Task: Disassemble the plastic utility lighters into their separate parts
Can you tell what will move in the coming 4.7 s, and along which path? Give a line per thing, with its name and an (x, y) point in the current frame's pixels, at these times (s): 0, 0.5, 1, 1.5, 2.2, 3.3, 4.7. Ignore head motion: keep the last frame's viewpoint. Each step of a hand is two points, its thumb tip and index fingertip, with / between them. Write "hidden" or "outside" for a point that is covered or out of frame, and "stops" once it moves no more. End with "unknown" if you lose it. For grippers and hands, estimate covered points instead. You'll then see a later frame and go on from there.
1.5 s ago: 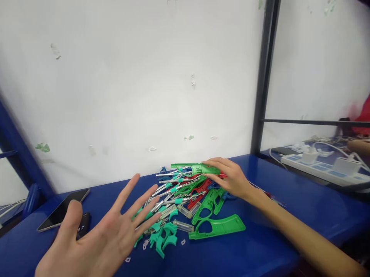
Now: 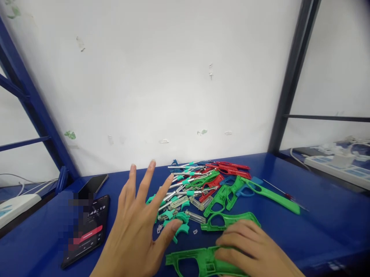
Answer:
left hand: (175, 216)/(174, 178) (174, 216)/(187, 193) (182, 225)/(201, 221) (177, 221)/(194, 221) (183, 227)/(196, 225) (161, 215)/(166, 213) (159, 208)/(164, 198)
right hand: outside/(214, 260) outside/(182, 233) (198, 270)/(186, 253) (194, 266)/(181, 259) (191, 265)/(180, 263) (199, 199)/(203, 199) (194, 169)/(195, 169)

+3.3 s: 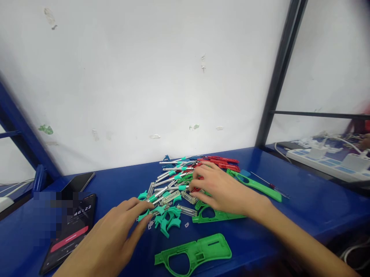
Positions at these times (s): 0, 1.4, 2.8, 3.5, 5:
green lighter shell half: (194, 253) (194, 253) (184, 256) (187, 255) (189, 256)
metal nozzle tube with teal collar and wires: hidden (176, 169) (141, 262) (135, 263) (136, 258)
left hand: (151, 212)/(156, 209) (148, 205)/(153, 194) unknown
right hand: (190, 193)/(194, 193) (185, 164)/(186, 164) (176, 271)/(170, 253) (189, 259)/(179, 253) (189, 257)/(181, 252)

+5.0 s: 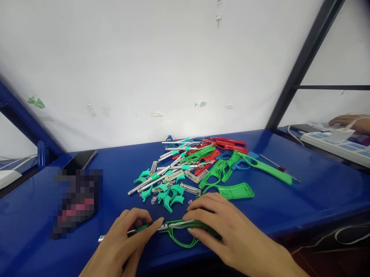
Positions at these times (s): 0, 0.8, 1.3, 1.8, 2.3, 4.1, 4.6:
green lighter shell half: (192, 230) (193, 230) (195, 229) (198, 228) (201, 227) (204, 231) (201, 232)
right hand: (191, 231)/(184, 227) (190, 231)/(184, 226) (194, 227)/(186, 223) (198, 219)/(194, 221) (199, 220)/(196, 221) (205, 229)/(196, 227) (206, 239)/(198, 234)

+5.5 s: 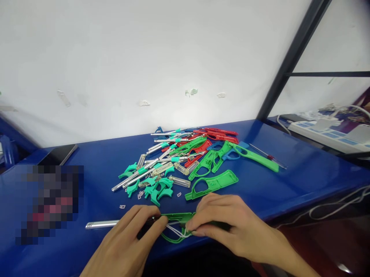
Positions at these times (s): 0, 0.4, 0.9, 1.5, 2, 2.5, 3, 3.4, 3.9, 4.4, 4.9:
metal nozzle tube with teal collar and wires: (118, 223) (118, 223) (118, 224) (118, 224) (117, 223) (117, 224) (115, 225) (115, 226) (121, 225) (124, 220) (136, 228)
left hand: (132, 237)/(170, 220) (133, 235)/(169, 222) (138, 231)/(169, 221) (143, 231)/(168, 222) (143, 231)/(170, 221) (143, 232)/(169, 220) (148, 232)/(170, 220) (147, 230)/(169, 219) (173, 231)/(182, 229) (173, 228)/(181, 229) (156, 198)/(153, 202)
right hand: (193, 234)/(185, 233) (194, 233)/(185, 235) (195, 232)/(185, 233) (193, 231)/(188, 230) (192, 229)/(187, 229) (191, 233)/(188, 228) (190, 230)/(189, 227) (190, 227)/(189, 225) (192, 224)/(188, 224) (191, 233)/(185, 231) (192, 231)/(184, 228)

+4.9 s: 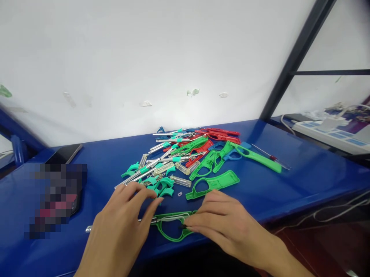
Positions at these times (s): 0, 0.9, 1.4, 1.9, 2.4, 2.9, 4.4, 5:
green lighter shell half: (185, 224) (185, 223) (186, 225) (188, 228) (191, 231) (191, 232) (188, 234) (188, 233)
metal nozzle tube with teal collar and wires: (139, 222) (139, 222) (117, 230) (119, 232) (115, 236) (118, 233) (125, 227) (126, 225)
teal plastic trigger: (166, 192) (170, 213) (175, 222) (179, 223) (182, 225) (181, 225) (181, 228) (182, 229)
left hand: (157, 197)/(154, 201) (157, 218)/(156, 207) (160, 226)/(169, 217) (158, 228)/(172, 219) (164, 222)/(174, 224) (163, 222)/(171, 225) (154, 227)/(175, 223) (155, 227)/(178, 222)
right hand: (192, 229)/(184, 227) (194, 226)/(185, 225) (196, 222)/(186, 221) (196, 223)/(187, 223) (196, 221)/(190, 228) (193, 231)/(190, 224) (192, 234)/(186, 232) (192, 239)/(187, 238)

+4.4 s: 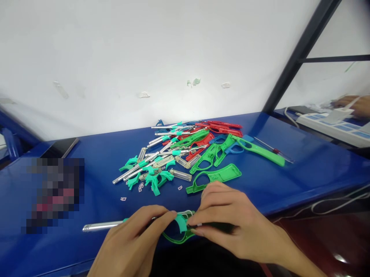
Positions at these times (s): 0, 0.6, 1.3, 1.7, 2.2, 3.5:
metal nozzle tube with teal collar and wires: (120, 224) (122, 222) (124, 217) (124, 216) (124, 216) (119, 215)
left hand: (153, 222)/(175, 217) (154, 222)/(177, 217) (156, 220)/(179, 215) (162, 220)/(177, 220) (152, 221)/(177, 214) (150, 217)/(176, 212)
right hand: (193, 229)/(187, 227) (192, 234)/(187, 233) (193, 230)/(190, 231) (194, 229)/(188, 230) (196, 228)/(184, 230) (197, 224)/(180, 223)

